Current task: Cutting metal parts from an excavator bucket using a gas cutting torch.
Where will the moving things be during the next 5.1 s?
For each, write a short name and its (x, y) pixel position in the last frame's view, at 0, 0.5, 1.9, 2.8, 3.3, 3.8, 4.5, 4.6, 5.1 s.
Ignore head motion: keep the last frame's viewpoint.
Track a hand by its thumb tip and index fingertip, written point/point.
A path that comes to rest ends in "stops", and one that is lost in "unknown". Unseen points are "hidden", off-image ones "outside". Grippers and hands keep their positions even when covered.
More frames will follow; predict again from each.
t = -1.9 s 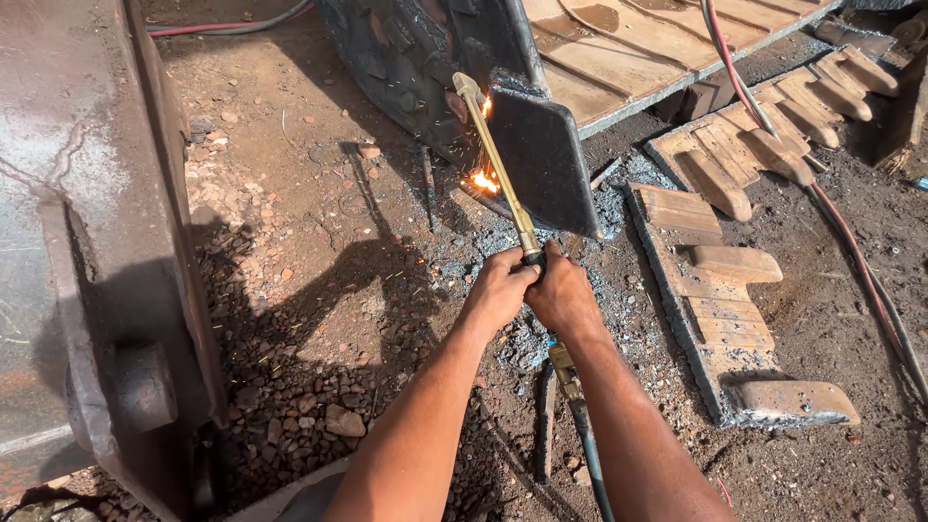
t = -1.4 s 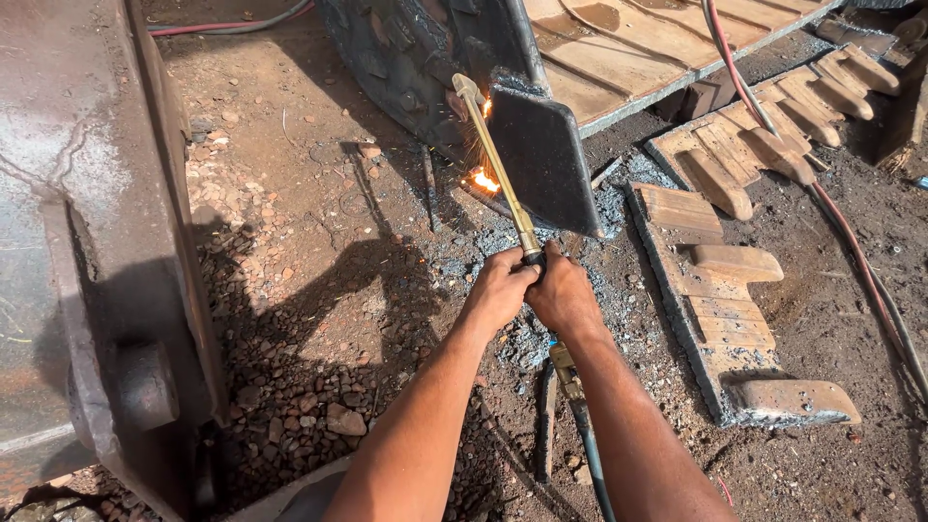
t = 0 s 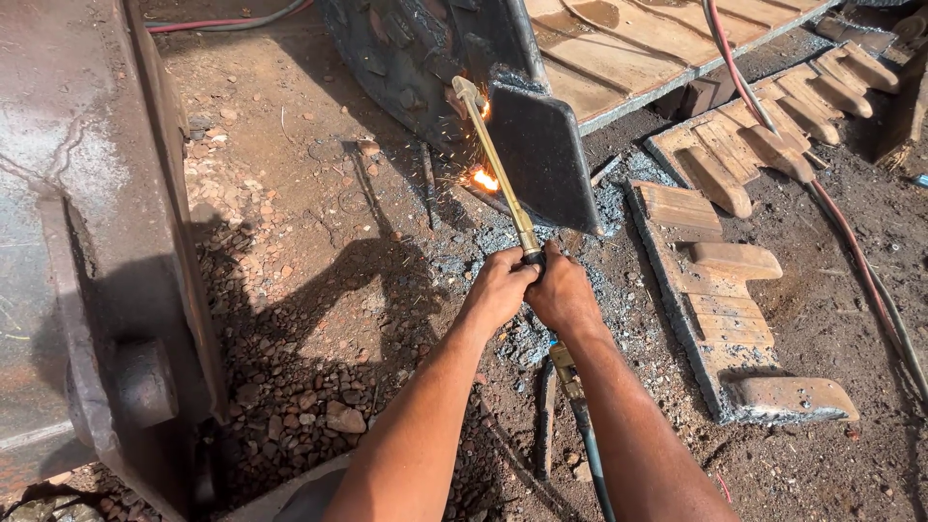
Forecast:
right hand: (535, 279)/(547, 247) (533, 281)/(549, 246) (533, 281)/(548, 254) (530, 286)/(544, 262) (529, 286)/(545, 257) (529, 289)/(544, 260) stops

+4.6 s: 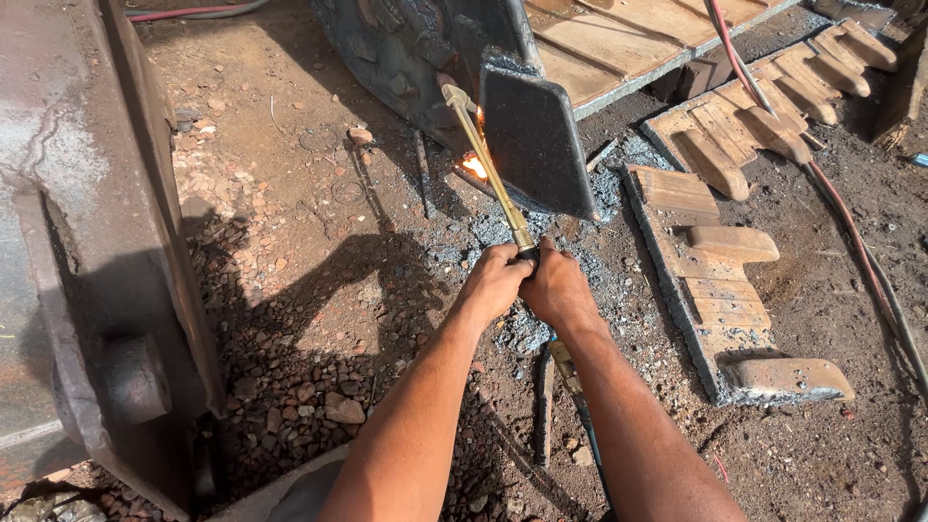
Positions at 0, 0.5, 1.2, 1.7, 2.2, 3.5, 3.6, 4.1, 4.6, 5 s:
left hand: (528, 263)/(530, 263) (527, 265)/(529, 263) (528, 267)/(530, 265) (528, 267)/(530, 267) (526, 268)/(529, 268) (530, 272)/(530, 276) (531, 271)/(531, 277) stops

